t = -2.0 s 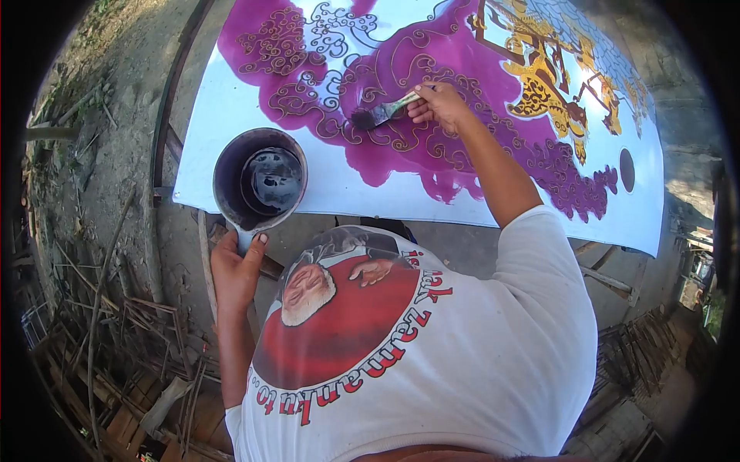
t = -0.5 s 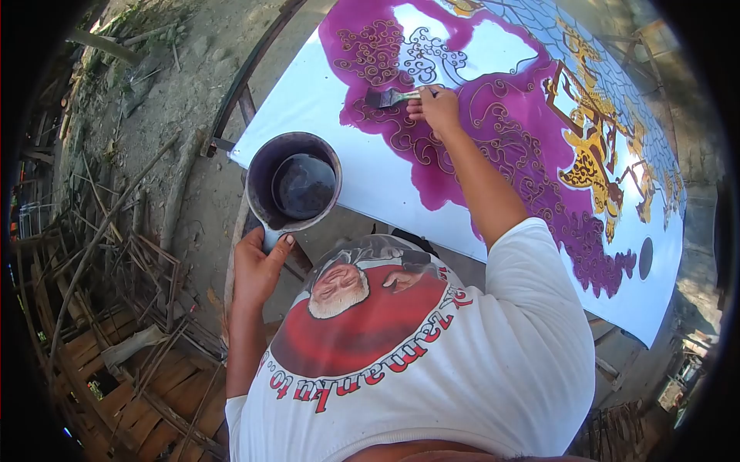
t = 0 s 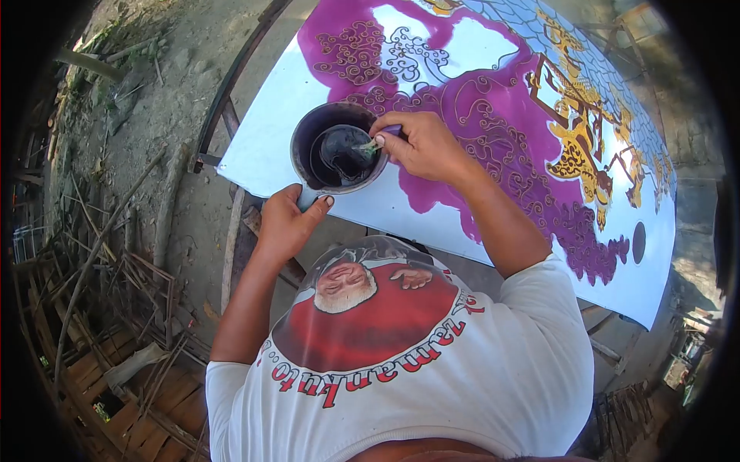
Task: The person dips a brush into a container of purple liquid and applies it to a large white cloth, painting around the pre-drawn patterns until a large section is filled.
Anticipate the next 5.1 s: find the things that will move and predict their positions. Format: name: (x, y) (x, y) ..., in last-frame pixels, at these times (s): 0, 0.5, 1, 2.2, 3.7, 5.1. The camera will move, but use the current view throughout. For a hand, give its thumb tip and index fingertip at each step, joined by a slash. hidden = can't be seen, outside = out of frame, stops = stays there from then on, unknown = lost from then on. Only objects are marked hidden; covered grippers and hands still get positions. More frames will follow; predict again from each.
dye-stained plastic scoop with handle: (339, 149) (340, 145) (329, 155) (336, 158) (407, 97) (346, 125)
flat paintbrush: (370, 146) (442, 100) (456, 83) (500, 91) (446, 97) (513, 65)
left hand: (329, 196)/(307, 211) (331, 190)/(311, 205) (321, 203)/(313, 211) (330, 206)/(322, 215) (394, 132)/(376, 142) (339, 166)/(332, 170)
right hand: (382, 130)/(377, 130) (477, 99)/(466, 99) (482, 84)/(474, 86) (524, 95)/(516, 95) (457, 85)/(446, 89) (529, 65)/(523, 66)

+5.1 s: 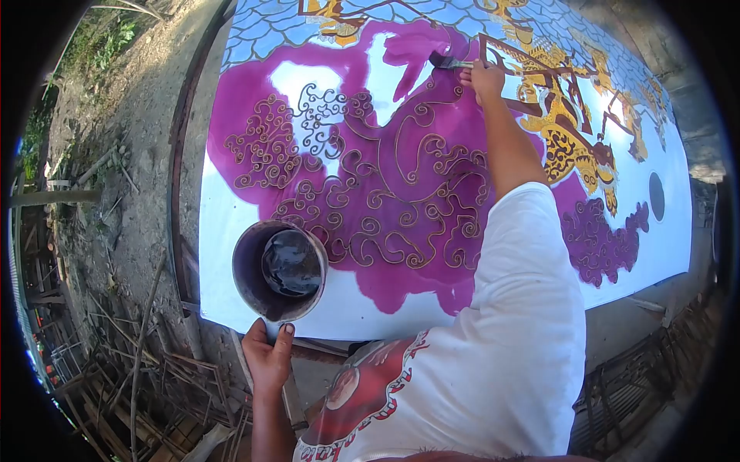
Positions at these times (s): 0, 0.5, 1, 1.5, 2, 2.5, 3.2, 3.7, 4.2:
dye-stained plastic scoop with handle: (280, 271) (286, 257) (319, 223) (290, 235) (274, 273) (278, 277) (284, 287) (290, 273) (285, 258)
flat paintbrush: (456, 64) (415, 123) (360, 216) (422, 84) (402, 41) (398, 84) (440, 59) (373, 176) (325, 229)
left hand: (289, 323)/(285, 327) (290, 310)/(284, 320) (319, 274)/(311, 286) (296, 286)/(290, 298) (286, 326)/(283, 327) (289, 329)/(285, 334) (294, 339)/(292, 345) (294, 322)/(289, 334) (294, 304)/(285, 319)
right hand: (474, 56)/(469, 59) (438, 100)/(431, 106) (365, 208)/(361, 202) (453, 78)/(443, 80) (429, 34)/(427, 36) (425, 56)/(421, 62) (460, 54)/(454, 56) (392, 133)/(384, 145) (367, 191)/(350, 202)

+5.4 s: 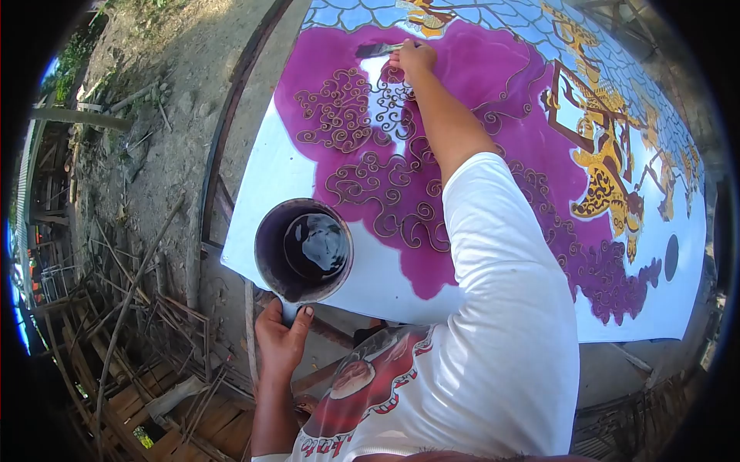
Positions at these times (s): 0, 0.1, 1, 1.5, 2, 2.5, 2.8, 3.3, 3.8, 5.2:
dye-stained plastic scoop with handle: (304, 251) (305, 253) (308, 248) (331, 226) (302, 234) (278, 263) (271, 274) (256, 305) (258, 338) (262, 341)
flat paintbrush: (385, 49) (397, 43) (401, 109) (353, 230) (426, 112) (413, 127) (398, 93) (356, 155) (342, 243) (328, 180)
left hand: (307, 304)/(302, 304) (308, 305)/(303, 306) (308, 299)/(300, 308) (326, 276)/(304, 293) (305, 284)/(295, 295) (285, 313)/(283, 316) (280, 325)/(279, 326) (266, 348)/(266, 349) (264, 375)/(263, 377) (277, 374)/(277, 379)
right hand: (402, 38)/(402, 39) (413, 35)/(410, 36) (417, 88)/(414, 96) (370, 226)/(364, 213) (464, 100)/(454, 103) (424, 103)/(420, 111) (422, 72)/(417, 77) (380, 136)/(375, 136) (361, 220)/(356, 227) (348, 152)/(345, 155)

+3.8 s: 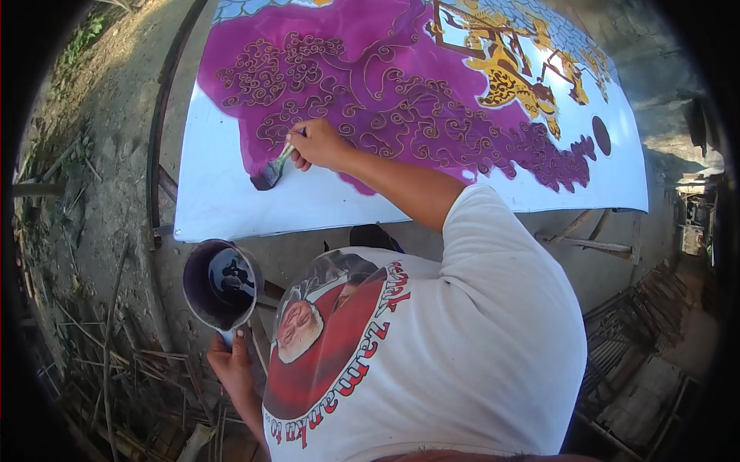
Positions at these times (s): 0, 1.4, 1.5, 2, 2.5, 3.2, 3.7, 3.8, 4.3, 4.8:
dye-stained plastic scoop with handle: (222, 285) (228, 299) (228, 296) (229, 281) (225, 287) (226, 290) (221, 285) (221, 284) (218, 288) (224, 296)
flat paintbrush: (279, 162) (256, 124) (269, 95) (219, 262) (220, 161) (232, 98) (218, 273) (222, 266) (225, 91) (220, 71)
left hand: (238, 327)/(238, 333) (253, 330)/(256, 339) (254, 329)/(257, 338) (251, 315)/(251, 325) (248, 320)/(251, 328) (249, 320)/(252, 331) (245, 317)/(247, 328) (245, 315)/(247, 327) (243, 318)/(245, 325) (248, 324)/(250, 332)
right hand: (290, 133)/(288, 144) (269, 93)/(267, 99) (283, 73)/(281, 78) (220, 257)/(216, 253) (234, 126)/(233, 135) (238, 82)/(236, 89) (225, 268)/(218, 264) (221, 260)/(219, 257) (242, 72)/(240, 77) (232, 53)/(232, 57)

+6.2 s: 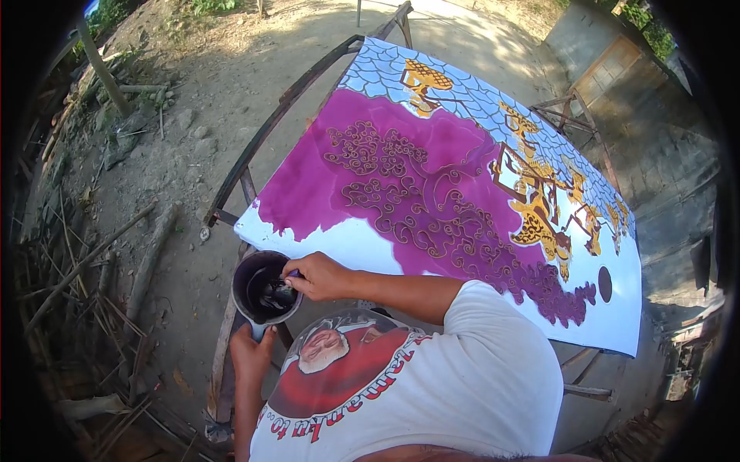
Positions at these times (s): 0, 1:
dye-stained plastic scoop with handle: (267, 289) (254, 297)
flat paintbrush: (283, 284) (264, 217)
left hand: (271, 326)/(263, 332) (263, 331)/(253, 349)
right hand: (288, 275)/(286, 272) (293, 197)/(287, 204)

